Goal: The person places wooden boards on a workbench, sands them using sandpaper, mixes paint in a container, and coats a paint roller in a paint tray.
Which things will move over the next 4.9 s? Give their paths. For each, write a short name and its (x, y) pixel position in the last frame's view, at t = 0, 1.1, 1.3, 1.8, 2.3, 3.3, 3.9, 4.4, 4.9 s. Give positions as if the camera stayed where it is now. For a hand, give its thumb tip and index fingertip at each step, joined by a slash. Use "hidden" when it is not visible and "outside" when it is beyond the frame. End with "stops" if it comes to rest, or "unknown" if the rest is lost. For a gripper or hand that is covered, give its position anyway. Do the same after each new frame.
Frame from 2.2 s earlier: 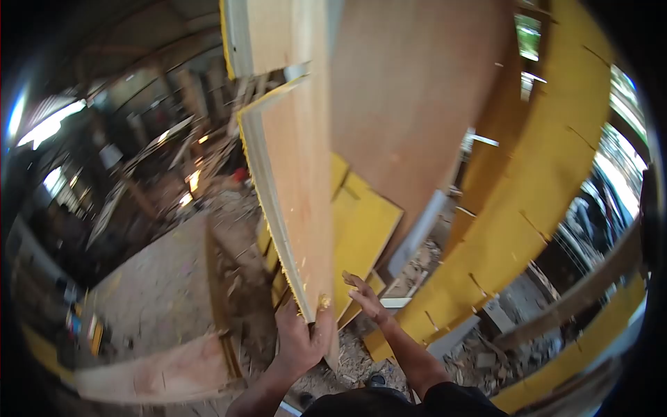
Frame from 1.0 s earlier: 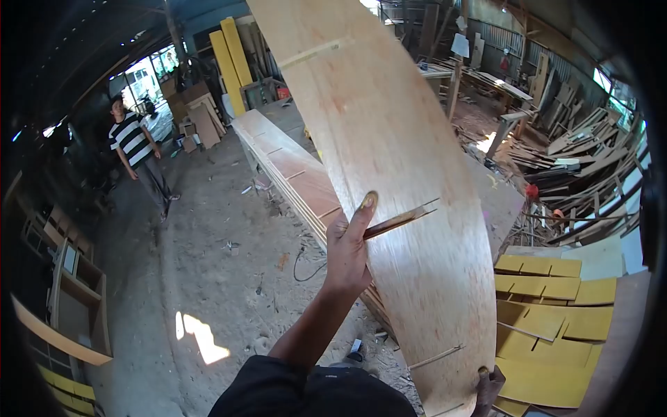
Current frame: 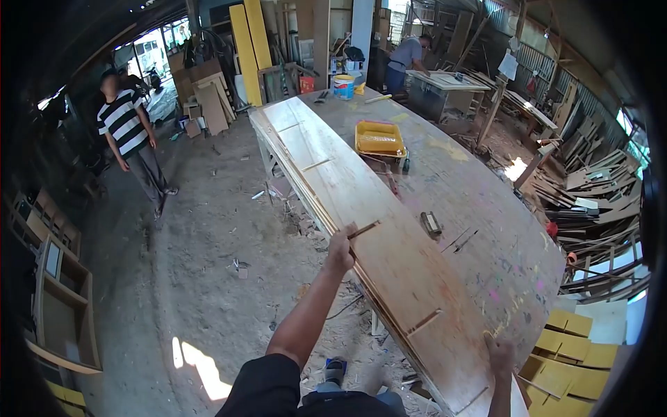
long slotted plywood board: (380, 245) (364, 207) (357, 199) (365, 206) (365, 207) (349, 190) (328, 173) (326, 165) (326, 158)
left hand: (352, 222)/(362, 221) (321, 177)/(308, 179) (323, 183)/(302, 172) (342, 180)/(327, 160) unknown
right hand: (487, 336)/(495, 351) (426, 255)/(439, 266) (423, 247)/(445, 239) (391, 238)/(403, 225) (379, 227)/(383, 220) (375, 214)/(388, 200) (337, 159)/(350, 155) (327, 150)/(338, 152) (330, 155)/(343, 153)

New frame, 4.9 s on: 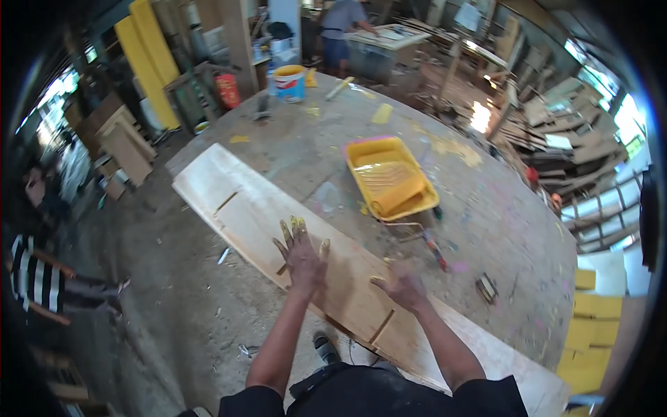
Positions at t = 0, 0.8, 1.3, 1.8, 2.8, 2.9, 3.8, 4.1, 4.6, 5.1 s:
long slotted plywood board: (386, 313) (418, 332) (401, 321) (384, 308) (402, 320) (403, 321) (458, 350) (455, 355) (456, 352) (461, 352)
sanding block: (487, 288) (484, 286) (425, 325) (415, 299) (436, 352) (456, 359) (524, 386) (521, 377) (512, 388) (526, 399)
left hand: (325, 242)/(293, 220) (389, 276)/(359, 250) unknown
right hand: (374, 283)/(388, 265) (484, 294)/(491, 281) (434, 341)/(436, 329) (400, 327)/(406, 319) (444, 366)/(457, 361) (450, 372)/(461, 366) (515, 396)/(524, 389) (517, 384)/(525, 379) (509, 396)/(519, 391) (521, 409)/(532, 399)

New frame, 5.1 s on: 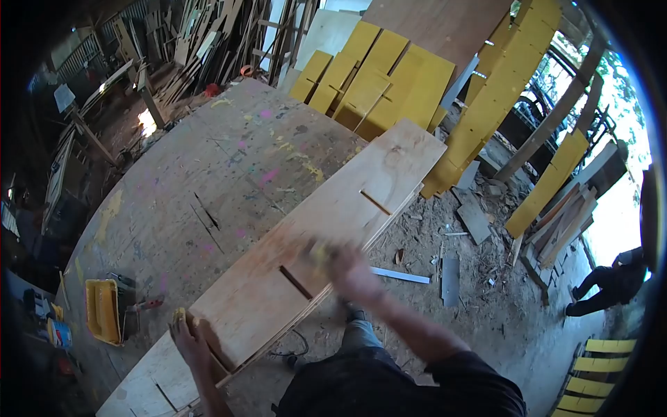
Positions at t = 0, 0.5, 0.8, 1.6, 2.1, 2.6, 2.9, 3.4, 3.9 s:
long slotted plywood board: (219, 328) (244, 306) (243, 316) (210, 338) (207, 342) (187, 354) (184, 362) (178, 371) (178, 371)
sanding block: (319, 255) (386, 164) (378, 177) (291, 277) (244, 333) (162, 340) (149, 371) outside outside
left hand: (196, 325)/(182, 312) (199, 311)/(181, 307) (200, 310)/(183, 309) (198, 308)/(181, 309) (180, 329)/(160, 337) (160, 388)/(145, 389) (155, 416)/outside outside outside
right hand: (329, 269)/(317, 252) (389, 179)/(386, 165) (387, 191)/(387, 172) (314, 273)/(300, 260) (258, 337)/(244, 328) (181, 353)/(172, 349) (166, 377)/(158, 375) outside outside

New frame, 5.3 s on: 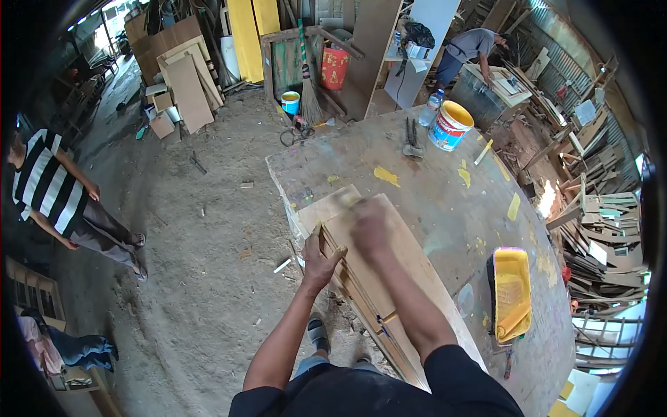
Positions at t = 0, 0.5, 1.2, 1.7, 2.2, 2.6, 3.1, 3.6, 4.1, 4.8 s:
long slotted plywood board: (443, 349) (434, 354) (450, 384) (474, 410) (477, 415) outside outside outside outside outside
sanding block: (360, 206) (355, 201) (500, 403) (495, 400) (492, 408) (493, 416) outside outside outside outside
left hand: (344, 251)/(319, 223) (343, 249)/(321, 225) (333, 247)/(329, 230) (435, 304)/(444, 278) (465, 368)/(480, 349) (476, 373)/(486, 355) outside outside outside outside
right hand: (351, 218)/(353, 211) (355, 216)/(357, 207) (494, 404)/(504, 401) (491, 404)/(497, 399) outside outside outside outside outside outside

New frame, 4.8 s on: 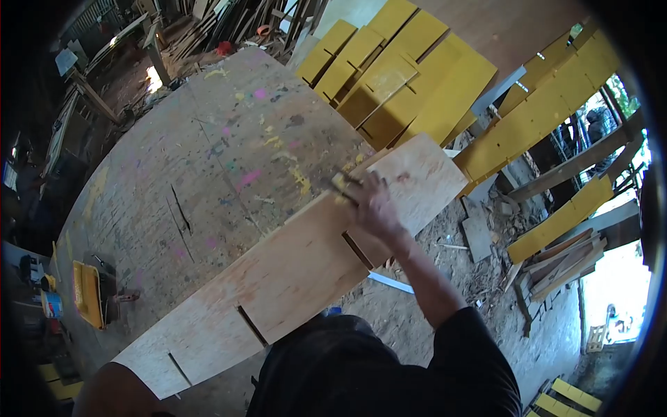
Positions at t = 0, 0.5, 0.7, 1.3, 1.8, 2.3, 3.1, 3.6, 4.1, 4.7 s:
long slotted plywood board: (224, 328) (224, 328) (224, 328) (224, 328) (233, 311) (223, 312) (225, 326) (189, 320) stops
sanding block: (348, 188) (333, 201) (398, 144) (358, 183) (456, 172) (436, 139) (417, 207) (350, 236) (200, 374) (143, 400)
left hand: (154, 328)/(132, 317) (152, 325)/(131, 313) (151, 322)/(131, 309) (146, 311)/(128, 297) (190, 304)/(175, 289) (213, 303)/(192, 289) (211, 303)/(185, 285) (193, 388)/(165, 375) (166, 415)/(150, 410) outside/(146, 411)
right hand: (345, 201)/(338, 182) (362, 179)/(356, 162) (391, 159)/(389, 139) (374, 184)/(374, 163) (458, 184)/(458, 171) (440, 140)/(444, 133) (425, 227)/(426, 215) (350, 260)/(352, 250) (205, 393)/(188, 388) (144, 408)/(140, 407)

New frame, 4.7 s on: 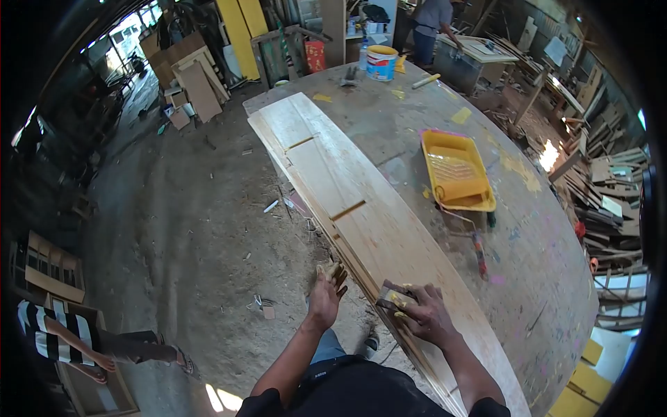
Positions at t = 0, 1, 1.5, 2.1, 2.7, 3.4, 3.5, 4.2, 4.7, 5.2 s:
long slotted plywood board: (427, 292) (427, 292) (427, 292) (413, 291) (397, 297) (389, 293) stops
sanding block: (395, 299) (336, 189) (492, 280) (487, 283) stops
paint roller: (461, 198) (461, 198) (461, 198) (461, 198) (461, 198) (460, 194) (460, 192) (491, 156) (485, 164) (498, 190)
left hand: (316, 269)/(340, 264) (258, 188)/(273, 192) (285, 182)/(299, 186) (324, 195)/(314, 195) (325, 199)/(308, 195) (291, 231)/(287, 226) (290, 232)/(286, 229) (276, 165)/(277, 155) (428, 174)/(421, 180) (436, 176)/(435, 179)
right hand: (403, 319)/(401, 309) (337, 191)/(334, 179) (487, 283)/(498, 274) (389, 216)/(410, 219) (381, 218)/(403, 226) (473, 247)/(480, 247) (472, 247)/(478, 248) (477, 211)/(486, 224) (459, 232)/(471, 244) (466, 250)/(472, 259)

